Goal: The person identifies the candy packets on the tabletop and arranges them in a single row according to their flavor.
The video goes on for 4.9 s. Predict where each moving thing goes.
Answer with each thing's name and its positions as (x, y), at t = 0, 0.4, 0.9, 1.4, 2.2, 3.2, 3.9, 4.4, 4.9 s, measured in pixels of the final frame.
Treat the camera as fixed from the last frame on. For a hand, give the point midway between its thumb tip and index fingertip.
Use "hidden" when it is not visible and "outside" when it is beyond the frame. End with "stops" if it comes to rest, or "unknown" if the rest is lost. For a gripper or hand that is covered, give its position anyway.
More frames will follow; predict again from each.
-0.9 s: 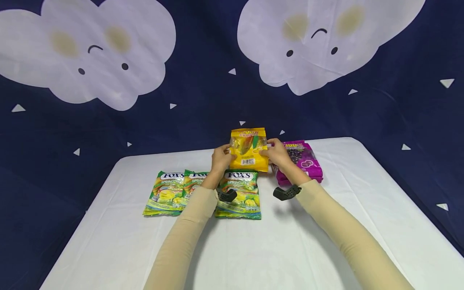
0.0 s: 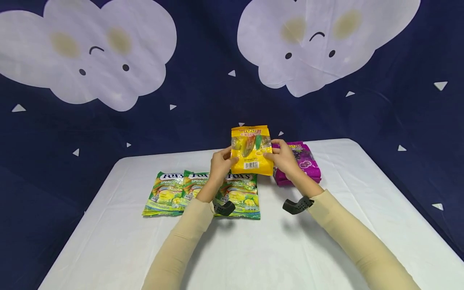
stack of yellow candy packets: (252, 150) (254, 163) (261, 174) (265, 177) (276, 186) stops
left hand: (237, 151) (239, 164) (245, 176) (249, 180) (261, 189) (264, 195) (263, 196) (280, 180) (316, 175)
right hand: (269, 147) (272, 159) (278, 170) (283, 173) (293, 181) (298, 190) (301, 190) (321, 166) (331, 148)

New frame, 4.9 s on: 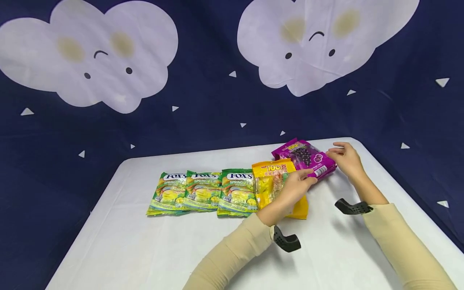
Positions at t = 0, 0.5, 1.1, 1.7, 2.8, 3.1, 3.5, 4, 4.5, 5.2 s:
stack of purple candy packets: (304, 159) (304, 160) (309, 160) (316, 165) (328, 175) (330, 174) (332, 173) (333, 178) (330, 183) (329, 186)
left hand: (317, 174) (314, 168) (309, 171) (311, 170) (313, 170) (314, 172) (313, 171) (314, 175) (313, 180) (310, 183)
right hand: (332, 147) (325, 153) (328, 155) (335, 157) (356, 171) (357, 173) (360, 175) (362, 182) (359, 186) (355, 188)

